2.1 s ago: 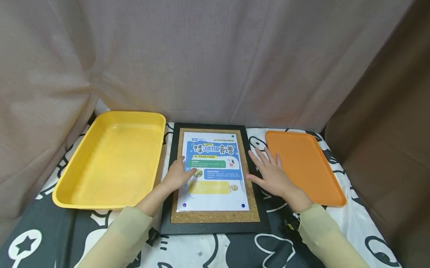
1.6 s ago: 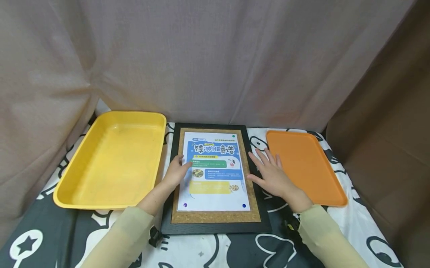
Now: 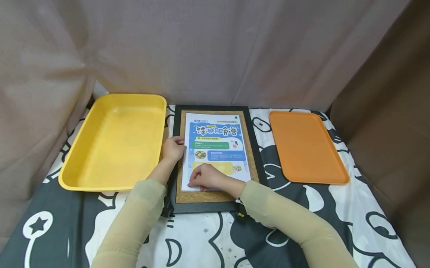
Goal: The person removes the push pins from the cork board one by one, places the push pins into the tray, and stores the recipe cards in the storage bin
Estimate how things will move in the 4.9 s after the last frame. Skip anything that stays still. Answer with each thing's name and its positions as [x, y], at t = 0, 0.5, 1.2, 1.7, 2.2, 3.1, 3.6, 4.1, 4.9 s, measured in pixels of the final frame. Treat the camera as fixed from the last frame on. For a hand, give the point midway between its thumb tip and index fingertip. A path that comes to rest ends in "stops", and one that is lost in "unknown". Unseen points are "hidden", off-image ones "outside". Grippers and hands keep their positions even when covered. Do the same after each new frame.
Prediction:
purple push pin: hidden hidden hidden hidden hidden [278, 136] [295, 133] [294, 142] [294, 144]
right hand: [197, 184] [197, 186] [200, 185] [215, 174] [240, 153] [284, 135] [302, 133] [302, 141] [302, 144]

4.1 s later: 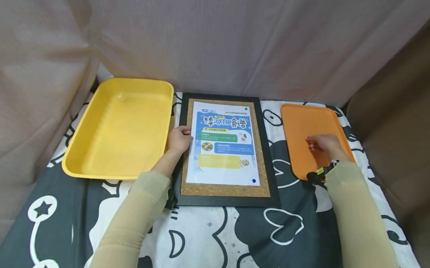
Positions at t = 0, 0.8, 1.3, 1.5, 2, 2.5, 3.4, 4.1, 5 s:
blue push pin: [254, 180] [254, 180] [254, 180] [254, 180] [254, 180] [254, 180] [254, 180] [254, 180] [261, 171]
right hand: [315, 138] [314, 141] [321, 134] [319, 130] [288, 143] [263, 175] [261, 181] [262, 182] [270, 172]

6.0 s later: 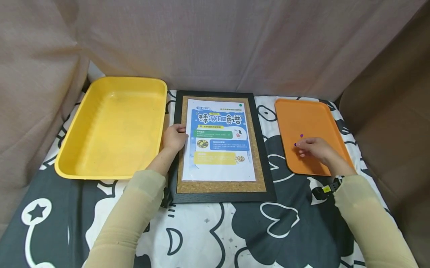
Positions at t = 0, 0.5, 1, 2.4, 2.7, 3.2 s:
blue push pin: [296, 144] [304, 142] [303, 141] hidden hidden [302, 145]
right hand: [301, 144] [312, 143] [311, 142] [288, 115] [267, 108] unknown

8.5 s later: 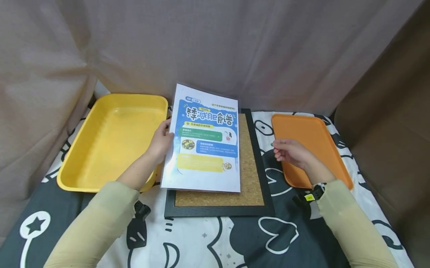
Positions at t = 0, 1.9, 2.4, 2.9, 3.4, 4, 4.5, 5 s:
green push pin: [272, 144] [279, 147] [281, 149] [286, 151] [295, 151] [302, 151] [303, 156] [302, 163]
laminated recipe card: [204, 139] [105, 133] [112, 140] [116, 142] stops
left hand: [179, 125] [75, 116] [85, 121] unknown
right hand: [278, 145] [285, 149] [288, 150] [292, 152] [301, 152] [308, 151] [310, 155] [310, 162]

